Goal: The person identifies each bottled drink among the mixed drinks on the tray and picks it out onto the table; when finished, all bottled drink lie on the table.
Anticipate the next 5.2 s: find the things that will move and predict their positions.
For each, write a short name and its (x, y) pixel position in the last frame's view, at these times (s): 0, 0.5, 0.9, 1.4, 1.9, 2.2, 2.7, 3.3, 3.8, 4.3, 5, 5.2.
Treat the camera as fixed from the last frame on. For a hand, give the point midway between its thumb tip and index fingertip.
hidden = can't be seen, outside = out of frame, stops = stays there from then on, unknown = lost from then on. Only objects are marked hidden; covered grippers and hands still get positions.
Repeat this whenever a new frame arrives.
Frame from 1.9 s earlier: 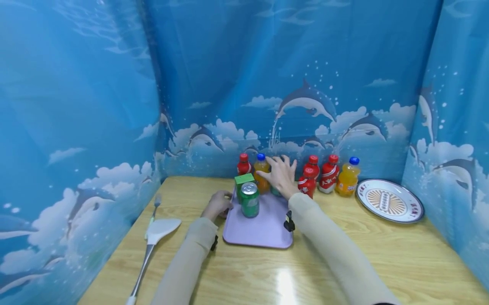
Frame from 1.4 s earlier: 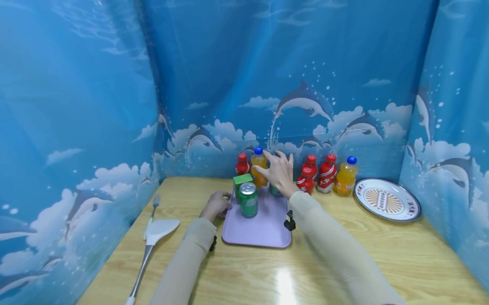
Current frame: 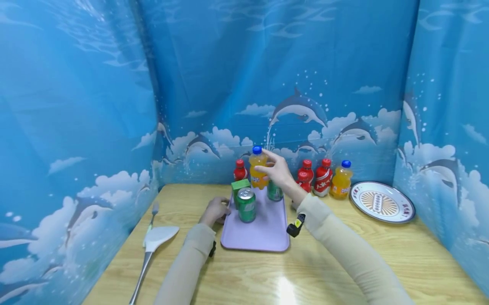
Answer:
orange soda bottle with blue cap: (258, 169) (259, 172) (263, 177) (281, 181) (306, 187) (317, 187) (324, 189) (323, 191) stops
right hand: (258, 158) (259, 160) (264, 163) (282, 167) (308, 174) (319, 173) (327, 175) (325, 179) (324, 182) (326, 181) (324, 166) (302, 172)

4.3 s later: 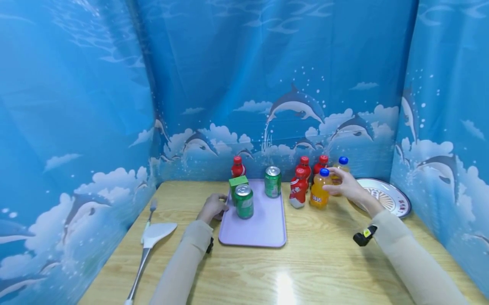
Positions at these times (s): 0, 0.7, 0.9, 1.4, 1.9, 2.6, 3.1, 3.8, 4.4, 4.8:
right hand: (323, 178) (320, 162) (299, 169) (268, 168) (256, 165) (247, 163) (240, 163) (237, 168) (236, 169) (235, 162)

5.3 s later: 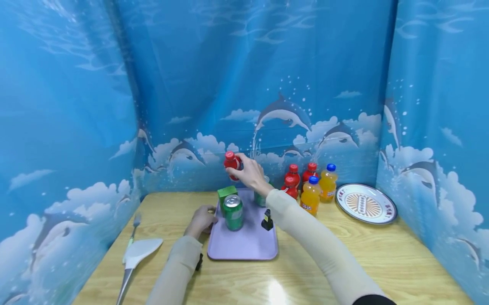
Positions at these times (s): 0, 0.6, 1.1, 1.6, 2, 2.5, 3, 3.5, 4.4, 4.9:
red drink bottle: (232, 168) (239, 170) (241, 168) (240, 169) (242, 174) (254, 182) (275, 188) (302, 195) (331, 195) (333, 196)
right hand: (229, 162) (235, 161) (238, 159) (240, 159) (245, 162) (257, 167) (279, 175) (305, 182) (332, 185) (332, 185)

